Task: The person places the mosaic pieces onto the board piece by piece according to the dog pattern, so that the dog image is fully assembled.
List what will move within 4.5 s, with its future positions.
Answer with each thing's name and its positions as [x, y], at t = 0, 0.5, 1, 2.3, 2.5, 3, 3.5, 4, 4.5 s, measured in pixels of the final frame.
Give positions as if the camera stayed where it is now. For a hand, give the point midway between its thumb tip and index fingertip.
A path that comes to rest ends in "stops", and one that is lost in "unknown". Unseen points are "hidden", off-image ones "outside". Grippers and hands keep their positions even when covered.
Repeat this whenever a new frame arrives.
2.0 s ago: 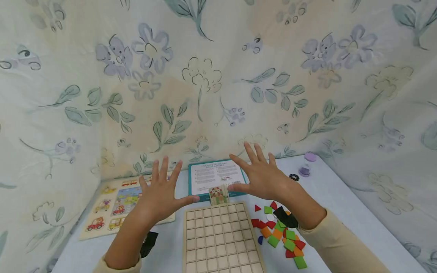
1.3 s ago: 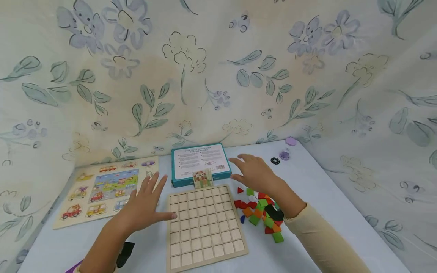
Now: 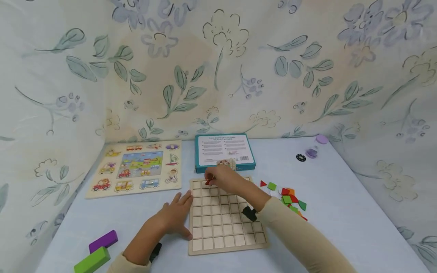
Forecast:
orange square tile: [291, 192] [291, 192] [291, 192] [258, 178] [228, 181] [214, 183] stops
red quarter-circle tile: [285, 191] [285, 191] [285, 191] [285, 191] [285, 191] [285, 191] [285, 191] [285, 191] [245, 174]
right hand: [211, 183] [205, 185] [223, 183] [259, 179] [232, 180] [215, 181] unknown

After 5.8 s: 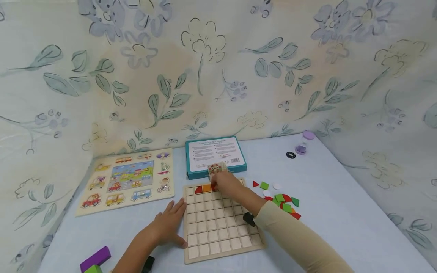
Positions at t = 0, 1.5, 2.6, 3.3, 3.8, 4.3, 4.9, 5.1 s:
red quarter-circle tile: hidden [253, 193] [188, 198] stops
green square tile: [264, 186] [264, 186] [264, 186] [264, 186] [262, 184] [194, 207] [190, 208] [189, 207]
right hand: [214, 188] [251, 200] [189, 199] unknown

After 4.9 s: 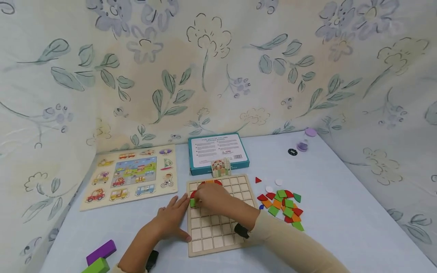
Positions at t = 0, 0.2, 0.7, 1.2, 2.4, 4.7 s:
red quarter-circle tile: [262, 198] [261, 197] [257, 193] [194, 209] stops
right hand: [201, 203] [227, 195] [255, 197] [197, 209] [260, 188] unknown

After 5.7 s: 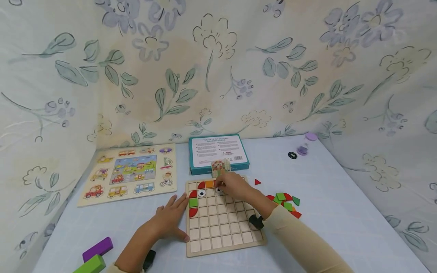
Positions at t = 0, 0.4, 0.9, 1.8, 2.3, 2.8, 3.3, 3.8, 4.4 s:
small red triangle tile: [257, 182] [257, 182] [257, 182] [257, 182] [211, 193] stops
red quarter-circle tile: [270, 198] [270, 198] [270, 198] [270, 198] [270, 198] [270, 198] [268, 196] [228, 198] [220, 199]
right hand: [217, 189] [215, 193] [217, 194] [256, 183] [210, 192] [216, 192] [269, 200] [231, 195] [220, 199]

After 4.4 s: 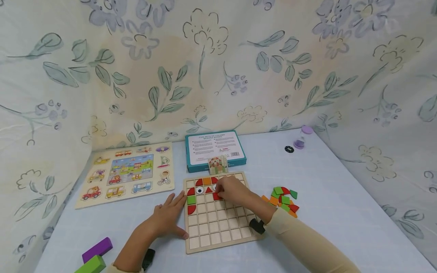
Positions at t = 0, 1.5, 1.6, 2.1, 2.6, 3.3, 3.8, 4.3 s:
red quarter-circle tile: [285, 190] hidden [286, 187] [286, 191] [222, 203] stops

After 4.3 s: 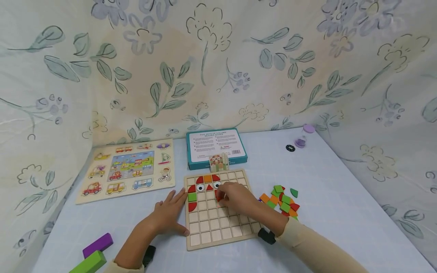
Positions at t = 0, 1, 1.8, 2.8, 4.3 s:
red quarter-circle tile: hidden hidden [281, 186] [202, 196] [201, 197]
red quarter-circle tile: hidden hidden hidden [284, 197] [277, 183]
right hand: [220, 203] [231, 199] [283, 190] [202, 195] [271, 187]

